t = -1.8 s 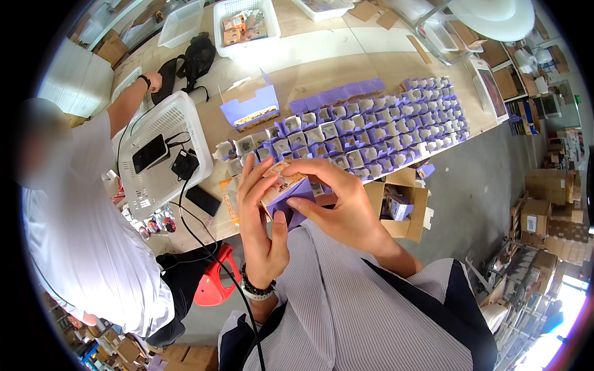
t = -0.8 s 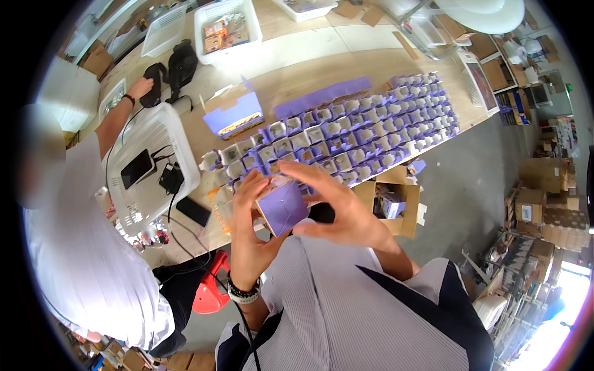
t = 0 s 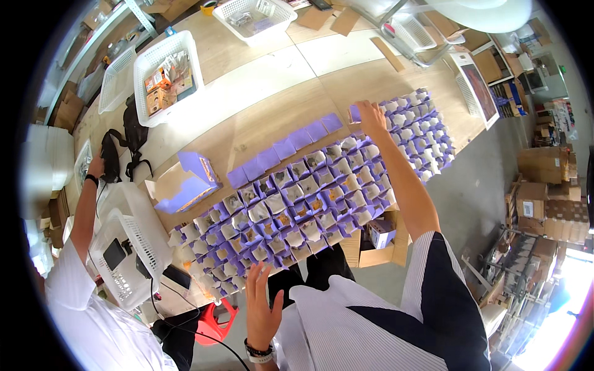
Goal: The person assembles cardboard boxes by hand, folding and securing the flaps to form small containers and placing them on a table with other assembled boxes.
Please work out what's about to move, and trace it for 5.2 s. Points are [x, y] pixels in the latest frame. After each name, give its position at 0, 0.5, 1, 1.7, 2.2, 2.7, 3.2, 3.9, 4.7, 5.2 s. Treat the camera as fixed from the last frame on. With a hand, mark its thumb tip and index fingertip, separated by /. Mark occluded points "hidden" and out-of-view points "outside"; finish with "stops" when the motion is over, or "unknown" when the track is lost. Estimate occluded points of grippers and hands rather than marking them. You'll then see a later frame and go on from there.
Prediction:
small purple printed cardboard box: [357, 112] [346, 117] stops
small purple printed cardboard box: [371, 122] [374, 113] [369, 88] [235, 352] outside outside outside outside outside outside
left hand: [280, 292]/[269, 268] [299, 274]/[291, 250] [297, 278]/[291, 255] [251, 319]/[237, 288] [241, 351]/[229, 322] [241, 368]/[235, 329] [241, 354]/[230, 327] [259, 346]/[242, 326] [255, 349]/[240, 339] [249, 348]/[237, 340]
right hand: [364, 118]/[356, 103] [376, 109]/[376, 103] [371, 103]/[370, 102] [281, 335]/[263, 333] [257, 351]/[248, 357] [264, 359]/[253, 364] [249, 352]/[239, 360] [260, 360]/[250, 359] [265, 345]/[251, 326] [259, 339]/[245, 325]

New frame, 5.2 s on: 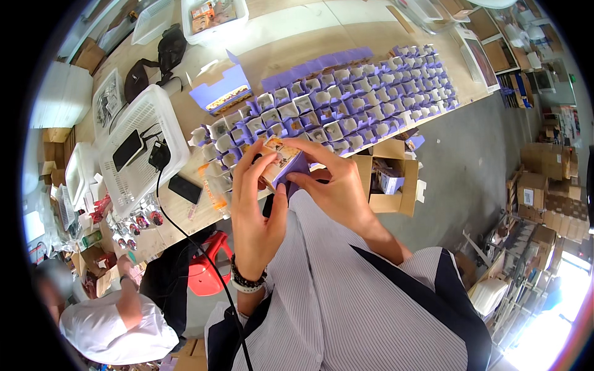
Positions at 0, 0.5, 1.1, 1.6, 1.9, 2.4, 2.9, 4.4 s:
small purple printed cardboard box: [283, 164] [279, 163] [283, 168] [290, 158] [298, 152] [305, 142] [305, 134] [290, 123]
left hand: [279, 187]/[273, 154] [276, 183]/[269, 150] [265, 172]/[262, 140] [272, 158]/[271, 129] [285, 153]/[283, 127] [292, 142]/[296, 121] [288, 133]/[293, 115] [288, 139]/[270, 111]
right hand: [293, 176]/[286, 138] [288, 170]/[282, 138] [302, 168]/[288, 140] [307, 163]/[302, 138] [311, 167]/[307, 140] [316, 154]/[318, 132] [314, 146]/[314, 115] [296, 156]/[293, 98]

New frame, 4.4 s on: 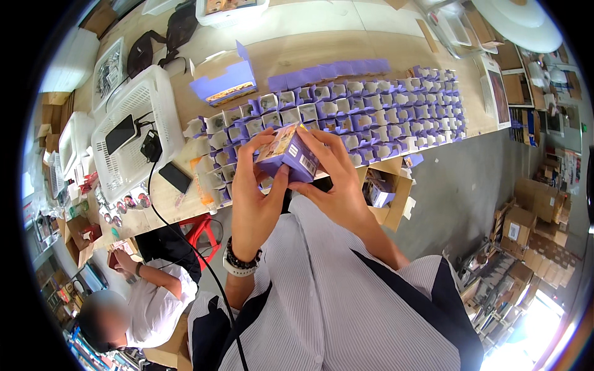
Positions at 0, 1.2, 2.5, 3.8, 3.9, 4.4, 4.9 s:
small purple printed cardboard box: [289, 155] [278, 164] [273, 181] [374, 121] [407, 90] [394, 68] [396, 67]
left hand: [284, 171]/[269, 137] [291, 181]/[274, 134] [279, 193]/[282, 152] [335, 183]/[328, 138] [336, 175]/[332, 138] [351, 161]/[352, 138] [363, 151]/[366, 131]
right hand: [289, 190]/[297, 131] [300, 177]/[306, 130] [302, 186]/[296, 158] [374, 144]/[375, 112] [400, 109]/[402, 84] [395, 76]/[389, 63] [414, 76]/[414, 76]

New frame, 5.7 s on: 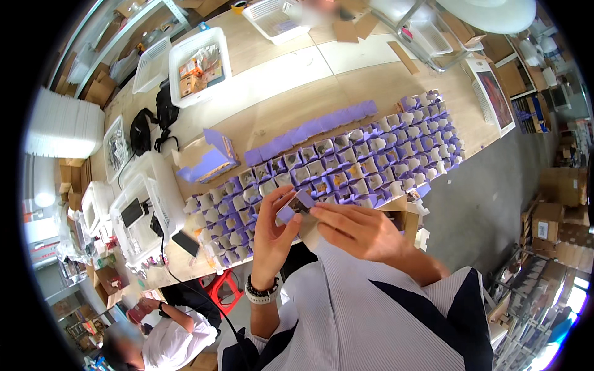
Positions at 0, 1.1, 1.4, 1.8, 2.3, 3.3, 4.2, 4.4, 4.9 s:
small purple printed cardboard box: [297, 210] [229, 324] [246, 323] [226, 330] [226, 330] [244, 322] [232, 328] [236, 325] [234, 318]
left hand: [301, 217]/[288, 185] [249, 311]/[237, 277] [258, 314]/[250, 285] [219, 300]/[222, 277] [221, 293]/[235, 277] [264, 308]/[253, 303] [245, 301]/[235, 292] [251, 307]/[245, 294] [255, 303]/[240, 290]
right hand: [333, 230]/[326, 224] [263, 304]/[251, 292] [273, 297]/[270, 282] [261, 302]/[253, 296] [257, 324]/[240, 313] [266, 295]/[271, 289] [264, 315]/[245, 304] [257, 310]/[251, 282] [257, 302]/[250, 282]

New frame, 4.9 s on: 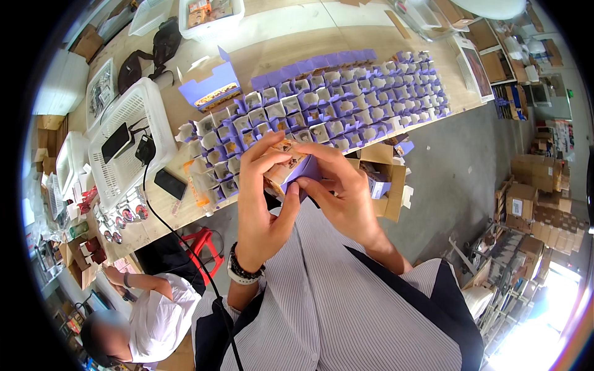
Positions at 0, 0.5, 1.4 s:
left hand: [293, 186]/[286, 153] [283, 183]/[280, 149] [300, 186]/[286, 136]
right hand: [298, 182]/[299, 143] [289, 176]/[290, 140] [304, 155]/[297, 128]

